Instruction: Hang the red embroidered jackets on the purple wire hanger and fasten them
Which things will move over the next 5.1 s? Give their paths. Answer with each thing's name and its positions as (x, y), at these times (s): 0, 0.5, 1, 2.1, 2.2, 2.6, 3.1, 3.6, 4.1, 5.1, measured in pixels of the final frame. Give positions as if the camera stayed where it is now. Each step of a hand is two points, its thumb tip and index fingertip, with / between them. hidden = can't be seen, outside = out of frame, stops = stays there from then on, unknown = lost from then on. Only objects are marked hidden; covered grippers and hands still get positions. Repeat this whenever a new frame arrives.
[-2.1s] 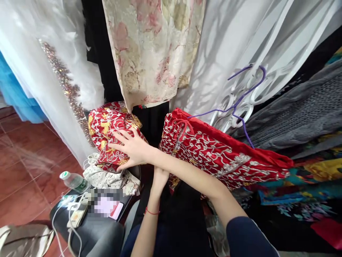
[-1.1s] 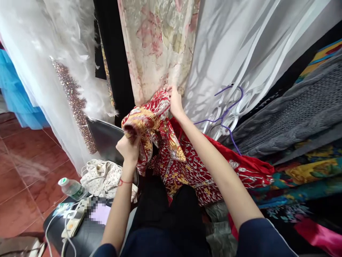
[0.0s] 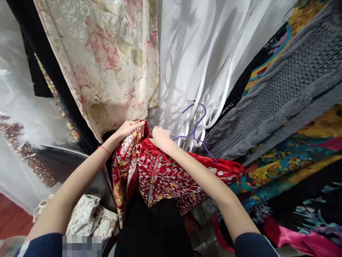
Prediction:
red jacket with gold embroidery: (127, 163) (124, 154) (135, 158) (137, 160) (144, 162) (138, 167) (133, 171) (135, 163) (134, 166) (147, 161)
red skirt with silver embroidery: (182, 173) (181, 176) (181, 176) (183, 181) (184, 183) (184, 186) (183, 182) (184, 180) (186, 180) (191, 176)
purple wire hanger: (194, 132) (194, 132) (194, 132) (189, 134) (187, 135) (188, 134) (190, 132) (189, 132) (188, 132) (189, 130)
left hand: (144, 124)/(136, 131) (135, 119)/(138, 129) (147, 134)/(150, 129) (183, 134)/(179, 134) (183, 138)/(182, 135) (189, 144)/(182, 139) unknown
right hand: (147, 139)/(153, 132) (151, 119)/(149, 121) (164, 124)/(160, 126) (188, 153)/(186, 161) (186, 152)/(183, 158) (183, 147)/(183, 158) (212, 149)/(205, 150) (212, 155)/(206, 154) stops

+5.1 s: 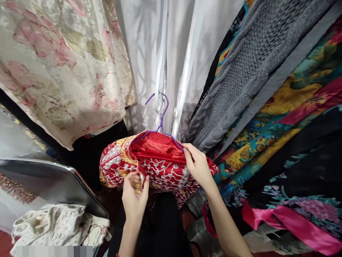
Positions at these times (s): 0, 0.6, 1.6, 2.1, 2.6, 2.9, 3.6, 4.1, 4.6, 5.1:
red jacket with gold embroidery: (120, 163) (128, 162) (134, 162) (133, 168) (142, 165) (141, 168) (139, 165) (148, 166) (155, 167) (161, 166)
red skirt with silver embroidery: (167, 171) (163, 169) (169, 175) (174, 172) (184, 177) (185, 180) (174, 173) (157, 166) stops
left hand: (145, 177)/(137, 174) (178, 162)/(180, 150) (185, 159)/(183, 148) (190, 165)/(182, 149) (195, 162)/(185, 148) (193, 161)/(184, 147) (201, 164)/(202, 158) (193, 177)/(192, 166) (184, 179)/(185, 178) (167, 156)/(167, 160)
right hand: (185, 150)/(176, 149) (185, 150)/(176, 149) (189, 149)/(180, 152) (196, 156)/(192, 156) (233, 155)/(223, 152) (222, 170)/(216, 163) (231, 171)/(227, 171) (222, 180)/(219, 183) (207, 155)/(205, 154) (205, 159)/(211, 165)

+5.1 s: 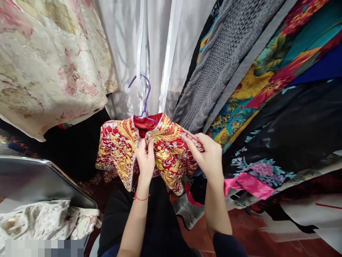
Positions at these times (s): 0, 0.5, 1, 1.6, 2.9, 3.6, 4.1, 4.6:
red jacket with gold embroidery: (147, 151) (145, 157) (148, 156) (143, 153) (135, 156) (139, 155) (139, 161) (140, 156)
left hand: (152, 142)/(153, 146) (163, 183)/(160, 187) (142, 170)/(141, 174) (128, 151)/(128, 151) (107, 132)/(106, 143) (108, 134)/(111, 140) (125, 141)/(128, 139) (135, 128)/(135, 126)
right hand: (186, 141)/(191, 147) (190, 151)/(189, 147) (191, 138)/(192, 139) (184, 147)/(185, 142) (163, 132)/(165, 135) (166, 133)/(167, 132) (151, 141)/(150, 140) (151, 133)/(148, 132)

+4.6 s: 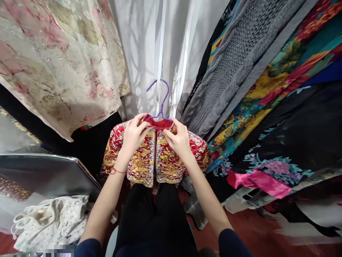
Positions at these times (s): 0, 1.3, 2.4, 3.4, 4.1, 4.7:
left hand: (152, 127)/(151, 125) (151, 186)/(151, 184) (154, 190)/(153, 194) (155, 189)/(154, 193) (155, 189)/(155, 188) (156, 188)/(156, 185)
right hand: (165, 132)/(163, 130) (159, 180)/(157, 180) (155, 196)/(158, 189) (157, 193)/(157, 190) (156, 196)/(159, 192) (157, 194)/(161, 186)

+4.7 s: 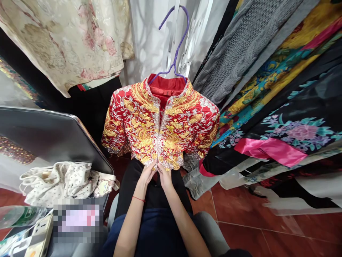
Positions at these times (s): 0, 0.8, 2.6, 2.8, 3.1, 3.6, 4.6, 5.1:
left hand: (157, 160)/(156, 157) (159, 161)/(157, 156) (157, 165)/(155, 164) (157, 165)/(155, 163) (156, 167)/(152, 173) (155, 152)/(155, 152) (159, 154)/(159, 158) (158, 144)/(158, 143)
right hand: (158, 164)/(162, 159) (160, 161)/(161, 160) (157, 163)/(158, 168) unknown

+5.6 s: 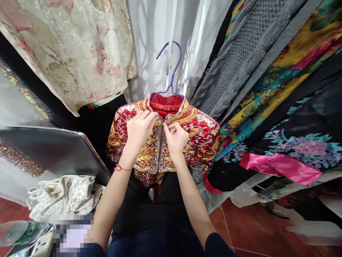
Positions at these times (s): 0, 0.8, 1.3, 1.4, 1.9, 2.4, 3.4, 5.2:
left hand: (157, 117)/(156, 115) (130, 103)/(128, 115) (128, 107)/(130, 117) (128, 108)/(130, 118) (131, 113)/(133, 123) (131, 115)/(132, 124) (137, 125)/(134, 119) (155, 171)/(152, 176)
right hand: (164, 123)/(166, 132) (191, 110)/(193, 118) (191, 110)/(192, 116) (192, 111)/(193, 114) (165, 129)/(162, 129) (172, 136)/(167, 130) (167, 153)/(170, 160) (161, 169)/(161, 167)

